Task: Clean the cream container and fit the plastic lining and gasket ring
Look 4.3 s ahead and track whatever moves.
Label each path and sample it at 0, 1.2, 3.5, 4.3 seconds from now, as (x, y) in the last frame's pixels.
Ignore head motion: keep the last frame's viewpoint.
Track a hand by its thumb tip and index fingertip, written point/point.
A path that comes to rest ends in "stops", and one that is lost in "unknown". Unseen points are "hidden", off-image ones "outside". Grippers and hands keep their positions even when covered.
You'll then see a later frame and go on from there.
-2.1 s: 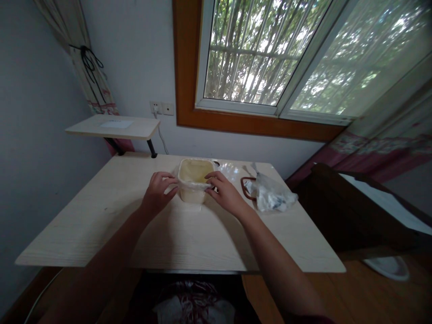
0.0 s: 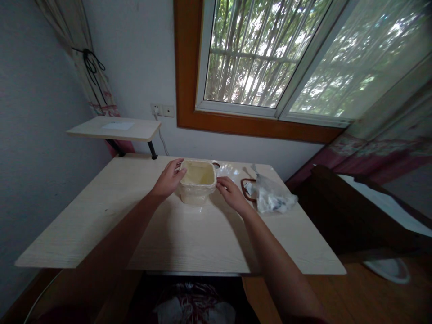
cream square container: (198, 182) (197, 181) (205, 204) (199, 190)
clear plastic liner: (198, 180) (197, 181) (205, 202) (199, 190)
left hand: (185, 169)/(184, 160) (181, 168)/(190, 160) (199, 189)/(202, 187) (192, 174)/(196, 173)
right hand: (218, 185)/(213, 182) (206, 197)/(208, 196) unknown

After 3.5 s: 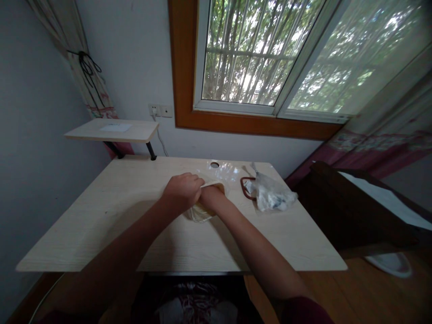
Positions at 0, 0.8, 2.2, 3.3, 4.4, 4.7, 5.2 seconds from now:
cream square container: (204, 203) (197, 190) (193, 190) (194, 189) (195, 188) (198, 185) (199, 183)
clear plastic liner: (204, 202) (197, 190) (193, 190) (194, 189) (195, 188) (198, 185) (199, 182)
left hand: (198, 189)/(201, 186) (191, 174)/(194, 173) (181, 176)/(187, 172) (188, 216)/(182, 209) (182, 198)/(186, 199) (180, 196)/(185, 198) (177, 196)/(188, 191)

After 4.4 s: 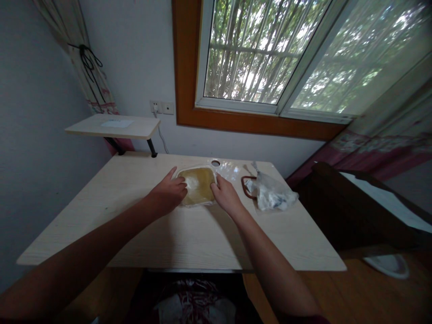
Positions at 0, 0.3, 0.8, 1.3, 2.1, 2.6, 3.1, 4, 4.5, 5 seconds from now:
cream square container: (196, 186) (200, 183) (201, 181) (200, 181) (198, 182) (197, 183) (195, 183) (188, 191) stops
clear plastic liner: (196, 186) (200, 183) (201, 180) (200, 180) (198, 181) (197, 181) (195, 182) (188, 190) stops
left hand: (183, 196)/(187, 197) (181, 193)/(186, 196) (178, 193)/(189, 189) (192, 198)/(197, 195) (191, 204)/(191, 199) (204, 212)/(200, 201) (201, 222)/(206, 202) unknown
right hand: (213, 183)/(208, 173) (216, 182)/(213, 170) (216, 180)/(214, 179) (215, 180)/(214, 179) (214, 181)/(212, 182) (211, 179)/(212, 184) (209, 181)/(211, 186) (204, 185)/(203, 191) stops

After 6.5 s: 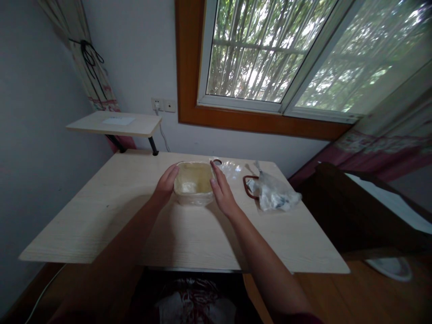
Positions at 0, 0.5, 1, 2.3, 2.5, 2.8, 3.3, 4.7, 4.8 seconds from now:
left hand: (178, 167)/(184, 164) (174, 175)/(174, 158) (193, 195)/(178, 162) (190, 199)/(178, 163) (185, 201)/(173, 161) (184, 193)/(186, 178) (184, 190)/(184, 187) (161, 176)/(164, 171) (160, 176)/(162, 173)
right hand: (213, 181)/(213, 163) (204, 194)/(213, 164) (202, 195)/(204, 174) (200, 198)/(216, 163) (203, 200)/(217, 163) (210, 189)/(208, 177) (209, 189)/(210, 186) (234, 184)/(231, 181) (239, 186)/(239, 182)

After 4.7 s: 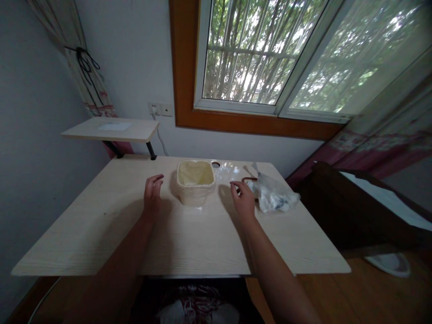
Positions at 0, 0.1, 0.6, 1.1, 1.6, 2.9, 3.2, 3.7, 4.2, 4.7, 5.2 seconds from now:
brown gasket ring: (252, 186) (252, 186) (250, 186) (246, 182) (249, 177) (248, 173) (238, 174) (227, 182) (227, 187) (228, 185) (230, 185)
tied plastic bag of trash: (275, 195) (275, 195) (275, 195) (266, 188) (264, 183) stops
left hand: (159, 181)/(162, 177) (159, 181)/(161, 178) (167, 182)/(166, 180) (167, 183)/(167, 180) (168, 183)/(168, 181) (170, 185)/(170, 183) (170, 185)/(170, 182) (170, 185)/(171, 183) stops
right hand: (233, 187)/(230, 184) (238, 189)/(238, 185) (244, 195)/(246, 192) (245, 192)/(244, 188) (250, 187)/(248, 181) (252, 187)/(250, 181) (242, 189)/(239, 183) (229, 196)/(222, 190) (233, 196)/(226, 190) (231, 197)/(227, 193) (226, 197)/(224, 195)

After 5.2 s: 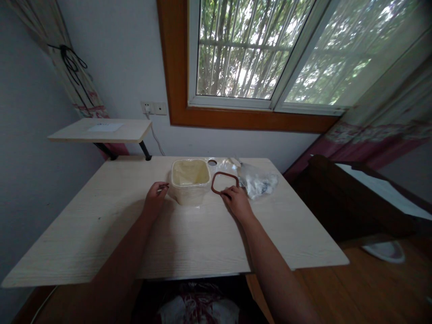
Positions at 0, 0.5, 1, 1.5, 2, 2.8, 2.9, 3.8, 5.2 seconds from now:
brown gasket ring: (225, 184) (220, 189) (220, 189) (220, 196) (226, 190) (225, 182) (225, 181) (226, 167) (194, 169)
left hand: (167, 187)/(167, 185) (167, 187)/(168, 185) (167, 187)/(168, 185) (168, 187)/(168, 185) (167, 188)/(168, 185) (169, 190)/(165, 173) (176, 192)/(170, 174) (185, 192)/(179, 172) (179, 185)/(177, 164)
right hand: (222, 195)/(220, 193) (228, 189)/(224, 186) (227, 192)/(230, 184) (229, 189)/(228, 189) (215, 203)/(214, 197) (226, 193)/(221, 191) (226, 192)/(222, 190) (232, 184)/(228, 180) (207, 186)/(209, 157)

